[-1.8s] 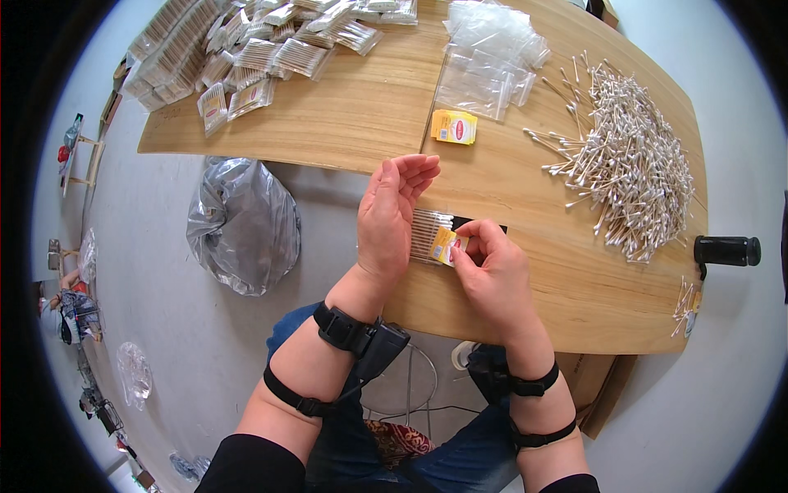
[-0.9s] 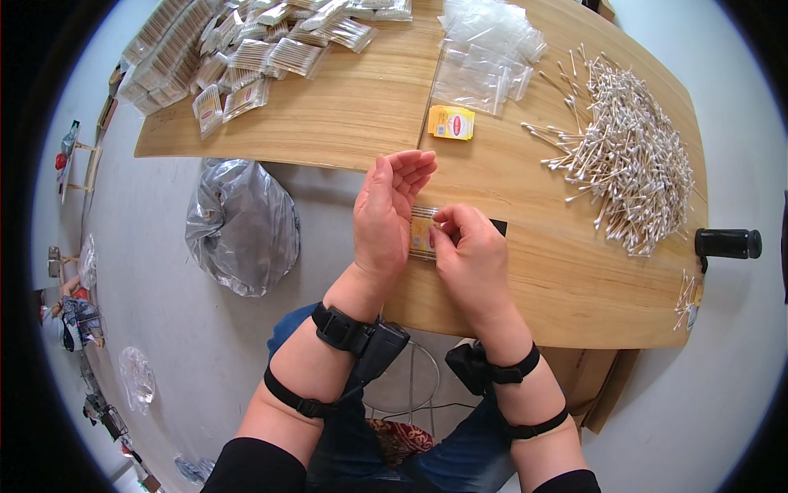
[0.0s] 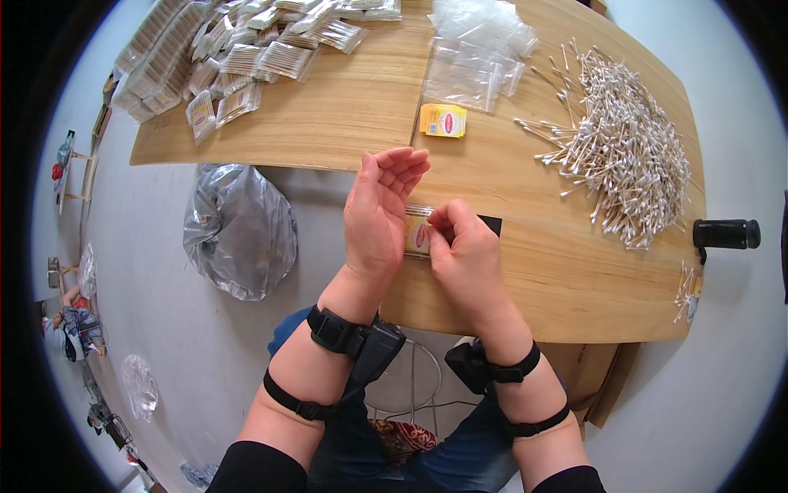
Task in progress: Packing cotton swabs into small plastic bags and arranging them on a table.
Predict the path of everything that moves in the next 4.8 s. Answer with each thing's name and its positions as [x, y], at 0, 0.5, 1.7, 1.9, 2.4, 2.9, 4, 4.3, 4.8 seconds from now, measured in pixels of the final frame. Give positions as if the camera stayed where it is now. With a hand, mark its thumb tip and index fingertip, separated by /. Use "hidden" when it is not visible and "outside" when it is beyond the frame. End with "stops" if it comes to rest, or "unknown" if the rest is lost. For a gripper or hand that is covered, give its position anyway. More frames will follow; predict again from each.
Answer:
bunch of cotton swabs: hidden hidden hidden [553, 211] [543, 213] [547, 221] [540, 213] [540, 229] [547, 236]
left hand: [360, 156]/[405, 150] [370, 160]/[418, 157] [509, 215]/[520, 195] [506, 211]/[519, 187] [516, 213]/[519, 203] [527, 225]/[531, 220] [521, 222]/[523, 216] [518, 233]/[518, 230] [502, 212]/[501, 208]
right hand: [432, 228]/[436, 221] [424, 229]/[431, 217] [515, 230]/[542, 193] [570, 230]/[578, 200] [556, 239]/[564, 216] [561, 233]/[563, 227] [586, 238]/[590, 225] [573, 239]/[578, 228] [581, 233]/[585, 231]

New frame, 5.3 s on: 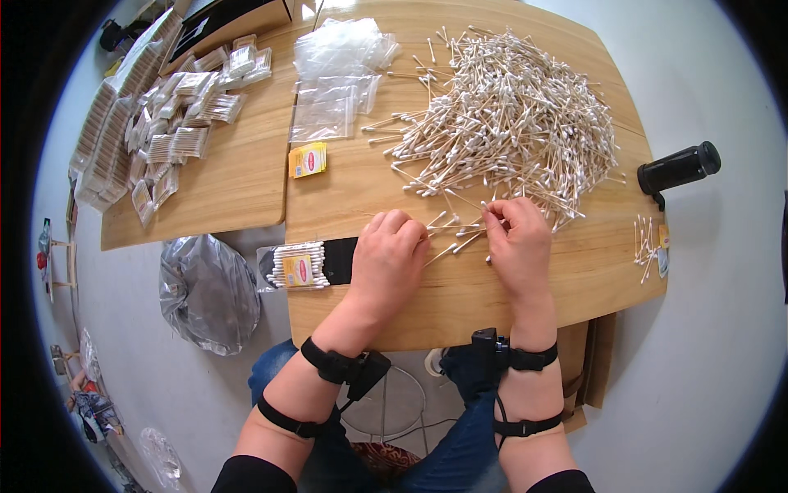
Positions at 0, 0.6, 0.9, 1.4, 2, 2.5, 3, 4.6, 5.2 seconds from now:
bunch of cotton swabs: [447, 238] [435, 247] [443, 248] [433, 251] [425, 253] [407, 256] [403, 256] [411, 251] [409, 261]
left hand: [425, 243]/[420, 238] [413, 259]/[410, 250] [426, 247]/[420, 243] [414, 241]/[407, 237] [419, 263]/[410, 243] [392, 264]/[390, 248] [392, 249]/[386, 246] [403, 236]/[402, 233] [395, 235]/[397, 231]

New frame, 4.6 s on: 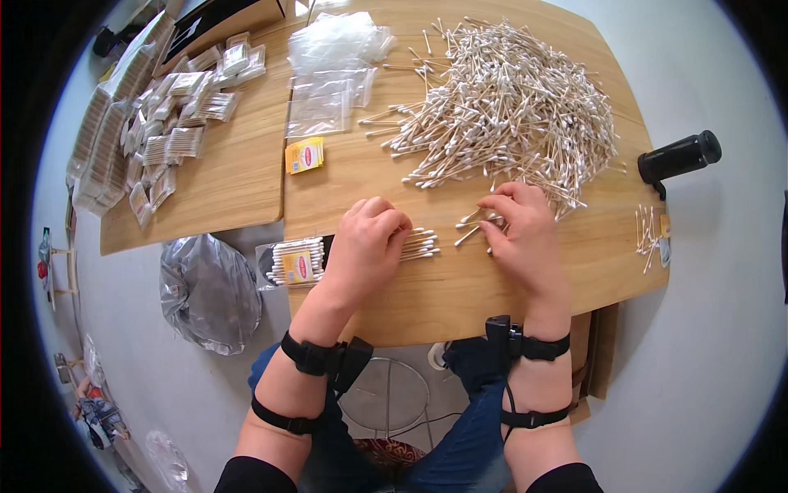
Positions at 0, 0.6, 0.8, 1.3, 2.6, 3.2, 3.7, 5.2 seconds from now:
left hand: [403, 229]/[402, 226] [395, 228]/[397, 224] [388, 218]/[389, 213] [399, 239]/[400, 232] [397, 232]/[390, 232] [379, 217]/[381, 198] [367, 209]/[390, 191] [424, 279]/[414, 225]
right hand: [488, 221]/[489, 209] [472, 218]/[479, 218] [452, 217]/[458, 216] [473, 229]/[481, 222] [480, 222]/[483, 193] [428, 225]/[434, 224] [428, 227]/[421, 226] [473, 226]/[460, 235]

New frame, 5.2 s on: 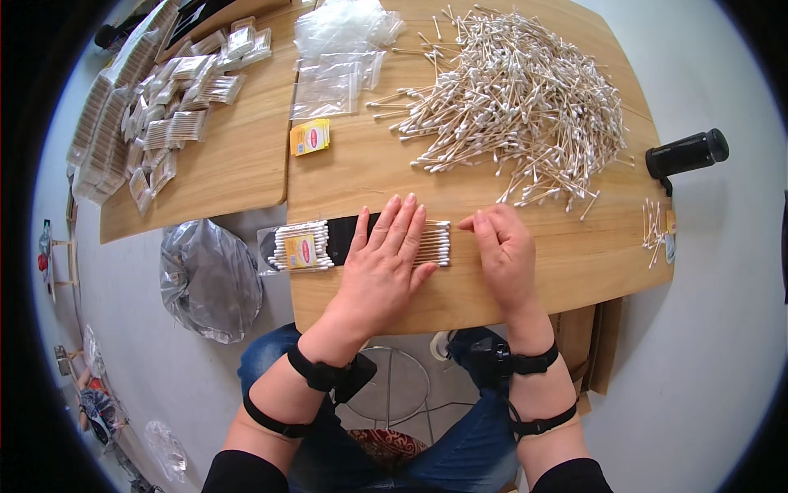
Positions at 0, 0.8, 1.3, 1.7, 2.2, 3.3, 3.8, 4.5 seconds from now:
small clear bag of cotton swabs: [295, 246] [295, 246] [295, 246] [295, 246] [295, 246] [295, 246] [295, 246] [315, 245]
bunch of cotton swabs: [424, 243] hidden hidden hidden hidden [430, 241] [412, 237] [379, 240]
right hand: [481, 213]/[468, 222] [462, 252]/[460, 259] [462, 246]/[457, 254] [465, 241]/[454, 244] [464, 235]/[454, 237] [434, 268]/[438, 215] [426, 260]/[429, 210] unknown

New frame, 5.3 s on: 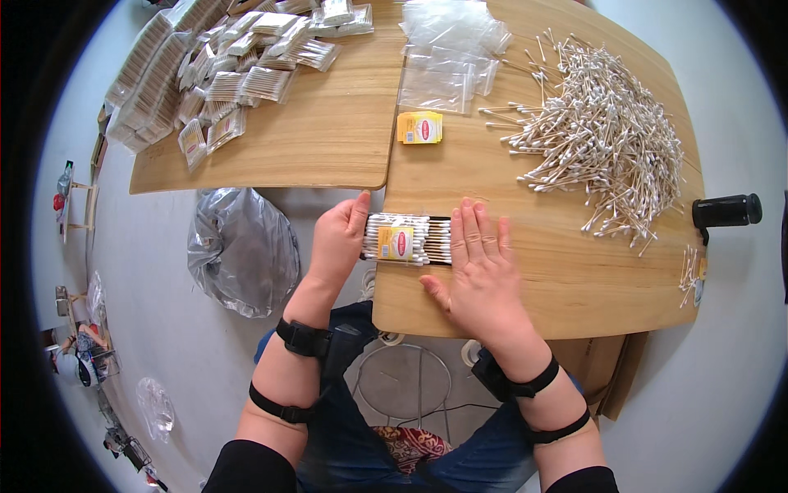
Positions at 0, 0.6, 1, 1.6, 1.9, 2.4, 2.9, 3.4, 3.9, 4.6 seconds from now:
yellow label card: [395, 243] [397, 242] [396, 242] [390, 243] [381, 243] [365, 238] [354, 234] [355, 235] [365, 237] [382, 241]
small clear bag of cotton swabs: [392, 238] [388, 238] [388, 239] [383, 238] [378, 238] [368, 236] [356, 233] [353, 232] [377, 237] [377, 237]
flat black card: [432, 238] [423, 235] [420, 236] [429, 238] [470, 233] [433, 236] stops
bunch of cotton swabs: [427, 240] [409, 238] [404, 237] hidden hidden hidden hidden hidden hidden hidden
bunch of cotton swabs: hidden hidden hidden hidden hidden hidden hidden hidden [594, 223] [538, 213]
left hand: [364, 193]/[362, 225] [344, 189]/[355, 219] [357, 196]/[367, 223] [344, 220]/[350, 226] [351, 223]/[352, 231] [340, 196]/[356, 216] [327, 190]/[344, 209] [325, 187]/[339, 212] [420, 195]/[416, 195] [518, 251]/[522, 207]
right hand: [425, 279]/[458, 212] [402, 279]/[435, 211] [395, 279]/[434, 211] [397, 278]/[434, 212] [385, 280]/[424, 212] [375, 277]/[416, 213] unknown

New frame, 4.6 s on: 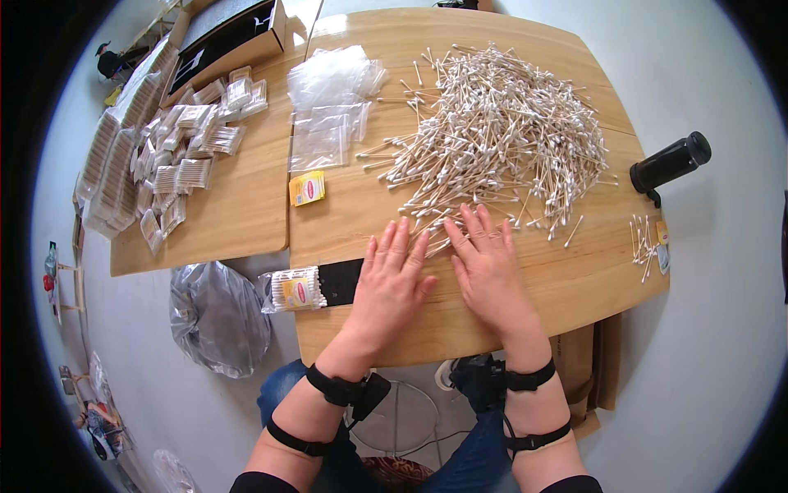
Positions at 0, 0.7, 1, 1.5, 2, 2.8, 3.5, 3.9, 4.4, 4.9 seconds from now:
bunch of cotton swabs: [438, 234] [429, 260] [416, 266] [419, 272] [415, 273] [414, 269] [412, 273] [415, 278] [407, 277] [415, 273]
left hand: [429, 275]/[421, 233] [403, 270]/[406, 256] [389, 262]/[392, 256] [399, 264]/[397, 260] [400, 261]/[396, 260] [399, 266]/[393, 262] [394, 256]/[394, 245] [398, 271]/[396, 265] [377, 248]/[383, 240] [395, 259]/[394, 252]
right hand: [456, 257]/[453, 221] [455, 266]/[451, 256] [442, 273]/[438, 267] [449, 271]/[449, 266] [492, 248]/[495, 241] [450, 263]/[446, 254] [439, 246]/[437, 243] [504, 244]/[510, 240] [425, 254]/[427, 251] [453, 262]/[456, 260]

